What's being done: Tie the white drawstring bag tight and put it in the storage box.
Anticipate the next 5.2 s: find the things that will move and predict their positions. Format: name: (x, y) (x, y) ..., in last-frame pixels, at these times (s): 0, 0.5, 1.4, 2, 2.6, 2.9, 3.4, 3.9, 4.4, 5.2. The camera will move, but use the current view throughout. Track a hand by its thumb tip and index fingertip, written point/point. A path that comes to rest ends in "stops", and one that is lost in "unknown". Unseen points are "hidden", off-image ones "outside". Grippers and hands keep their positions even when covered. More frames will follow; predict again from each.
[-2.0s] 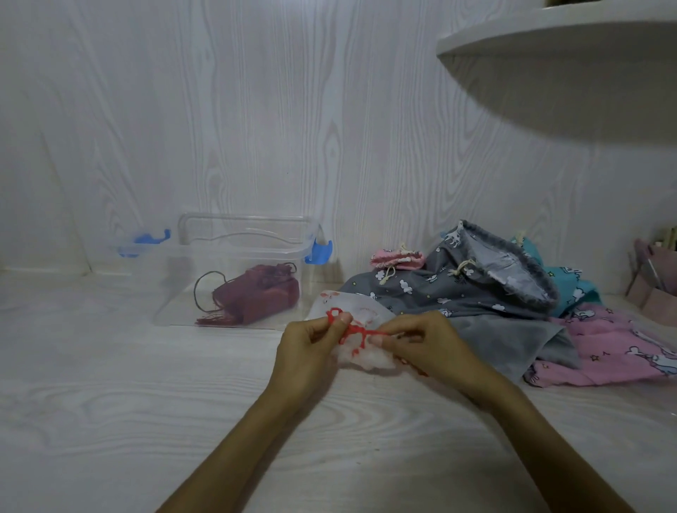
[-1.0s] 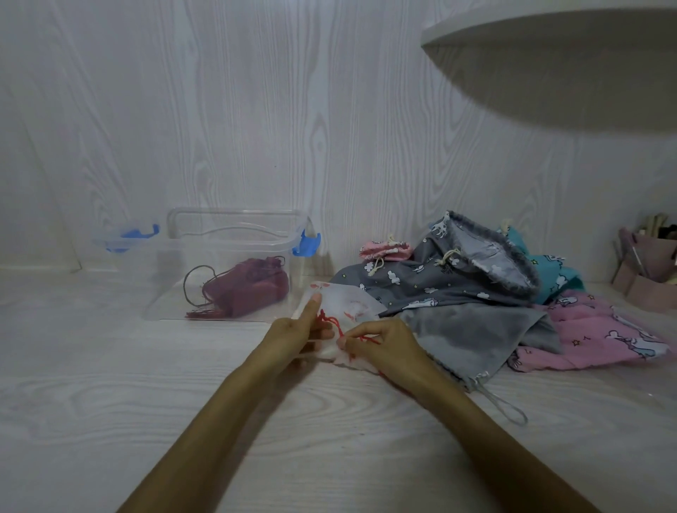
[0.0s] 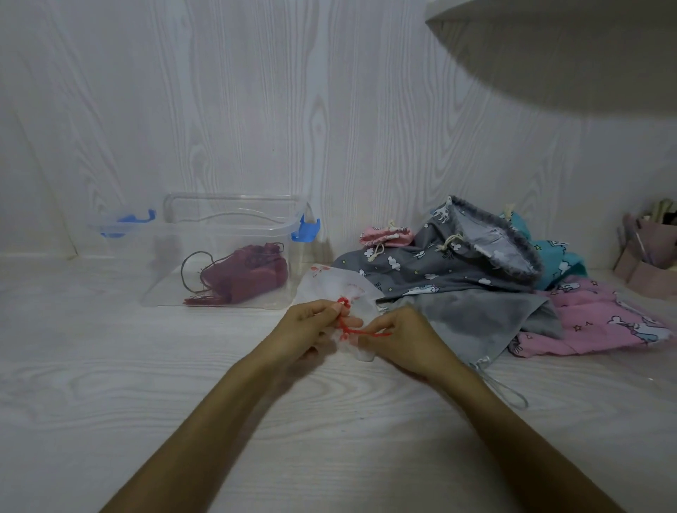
left hand: (341, 304)/(355, 320) (354, 321)/(360, 339) (349, 306)/(355, 315) (357, 317)/(360, 333) (356, 323)/(359, 322) (356, 325)/(360, 317) (347, 328)/(347, 314) (351, 309)/(348, 312) (345, 303)/(346, 298) (325, 312)/(318, 317)
right hand: (348, 336)/(349, 337) (340, 264)/(367, 284) (389, 264)/(405, 291) (415, 264)/(417, 258) (367, 326)/(363, 322) (362, 310)/(357, 312) (344, 328)/(348, 333) (354, 317)/(350, 321) (367, 296)/(368, 303) (351, 336)/(343, 303)

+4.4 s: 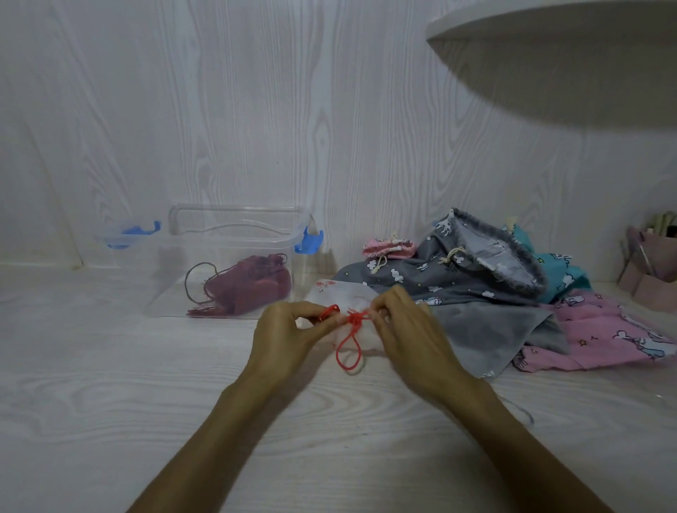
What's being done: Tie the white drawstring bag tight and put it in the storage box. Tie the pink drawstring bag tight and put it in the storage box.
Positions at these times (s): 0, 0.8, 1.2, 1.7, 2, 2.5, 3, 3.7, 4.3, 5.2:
white drawstring bag with red cord: (348, 306) (339, 309) (354, 246) (252, 241) (244, 267) stops
small pink drawstring bag: (389, 249) (389, 249) (389, 249) (389, 249) (389, 249) (389, 249) (403, 258) (380, 190) (362, 312) (368, 309)
left hand: (347, 316)/(349, 311) (327, 324)/(321, 329) (336, 241)/(333, 239) (253, 227)/(252, 222) (247, 238)/(238, 254) (371, 240)/(380, 229) (397, 252)/(400, 249) (359, 171)/(366, 183) (336, 326)/(351, 321) (349, 301)/(333, 342)
right hand: (369, 309)/(370, 316) (353, 349)/(345, 315) (384, 245)/(371, 222) (270, 219)/(256, 217) (274, 222)/(261, 231) (449, 246)/(447, 238) (419, 273)/(422, 234) (411, 158)/(408, 155) (372, 331)/(381, 336) (413, 294)/(416, 323)

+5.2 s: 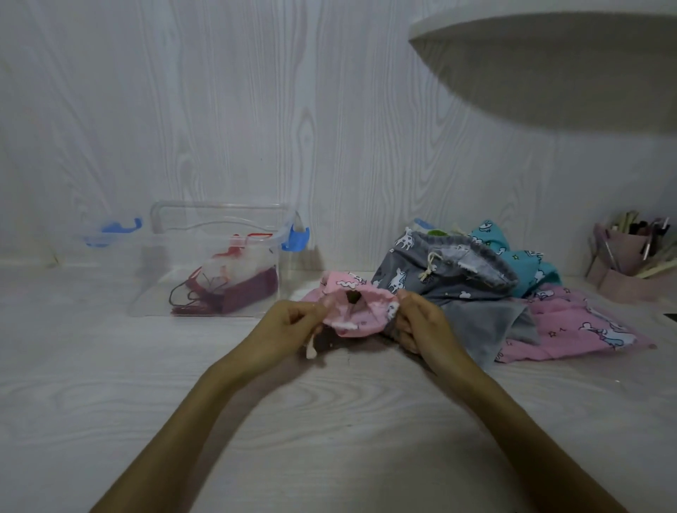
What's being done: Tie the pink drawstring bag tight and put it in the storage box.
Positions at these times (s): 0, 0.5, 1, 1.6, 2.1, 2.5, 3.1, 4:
small pink drawstring bag: (352, 306) (349, 278) (344, 299) (358, 288) (368, 226) (356, 259) (364, 276) (364, 273)
left hand: (334, 297)/(318, 338) (280, 237)/(271, 271) (281, 320)/(282, 324) (349, 251)/(360, 263) (354, 174)/(363, 192) (331, 212)/(346, 205) (380, 244)/(387, 256) (369, 232)/(381, 251)
right hand: (396, 290)/(399, 318) (455, 225)/(457, 251) (423, 293)/(430, 310) (362, 265)/(368, 267) (381, 190)/(381, 198) (385, 234)/(379, 250) (388, 215)/(403, 239) (383, 228)/(384, 238)

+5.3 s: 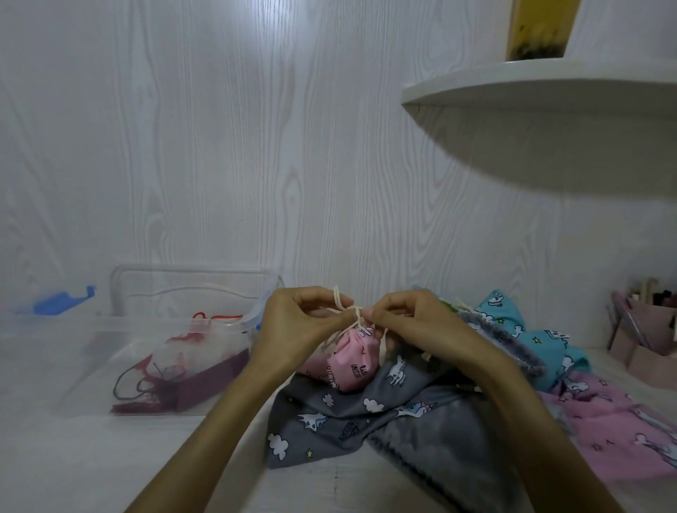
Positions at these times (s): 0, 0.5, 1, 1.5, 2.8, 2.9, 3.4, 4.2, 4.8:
small pink drawstring bag: (348, 360) (351, 359) (350, 358) (351, 355) (346, 356) (343, 360) (372, 393) (348, 358) (343, 363)
left hand: (359, 314)/(352, 305) (361, 312)/(363, 303) (357, 309)/(359, 310) (357, 307)/(357, 304) (340, 284)/(355, 294) (356, 298)/(369, 309) (402, 360)/(384, 390) (370, 317)/(375, 314) (363, 330)/(357, 320)
right hand: (360, 309)/(361, 326) (369, 308)/(375, 313) (372, 314)/(388, 328) (421, 276)/(405, 272) (374, 325)/(385, 348) (377, 327)/(393, 356) (352, 289)/(347, 317) (390, 313)/(394, 331) (359, 328)/(354, 320)

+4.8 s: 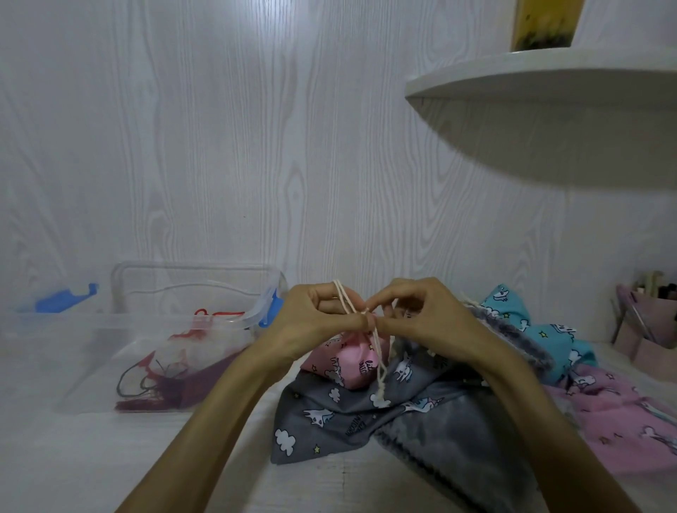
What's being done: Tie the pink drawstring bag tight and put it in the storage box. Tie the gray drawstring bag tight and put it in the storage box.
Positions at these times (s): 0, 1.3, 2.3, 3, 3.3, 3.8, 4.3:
small pink drawstring bag: (349, 359) (355, 347) (304, 240) (110, 359) stops
gray unicorn-print drawstring bag: (392, 390) (392, 390) (392, 390) (392, 390) (413, 374) (352, 360) (357, 361)
left hand: (369, 325)/(363, 316) (360, 301)/(367, 299) (286, 225)/(275, 234) (277, 257)/(285, 260) (430, 334)/(408, 329) (345, 297)/(358, 271) (384, 295)/(377, 290)
right hand: (365, 324)/(360, 315) (384, 297)/(384, 300) (321, 211)/(317, 182) (339, 291)/(326, 286) (463, 321)/(470, 301) (398, 280)/(402, 281) (404, 286)/(387, 281)

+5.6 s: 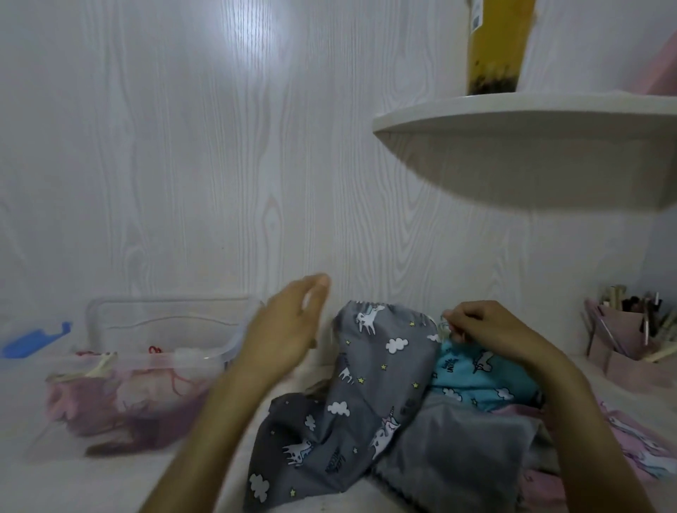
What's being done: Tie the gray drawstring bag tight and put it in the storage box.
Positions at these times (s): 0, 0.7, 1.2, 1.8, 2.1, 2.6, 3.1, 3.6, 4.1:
gray unicorn-print drawstring bag: (354, 402) (345, 409) (349, 413) (341, 394) (343, 414) (346, 412) (336, 411) (329, 421) (331, 423)
left hand: (334, 279)/(331, 270) (331, 340)/(321, 341) (322, 337)/(322, 338) (269, 268)/(284, 290) (273, 292)/(281, 313) (345, 322)/(335, 353) (329, 290)/(332, 322) (332, 299)/(344, 308) (324, 304)/(345, 310)
right hand: (440, 308)/(450, 337) (417, 335)/(413, 298) (430, 337)/(427, 340) (477, 277)/(486, 301) (454, 332)/(467, 345) (378, 335)/(384, 331) (376, 308)/(364, 306) (346, 331)/(354, 319) (373, 318)/(401, 356)

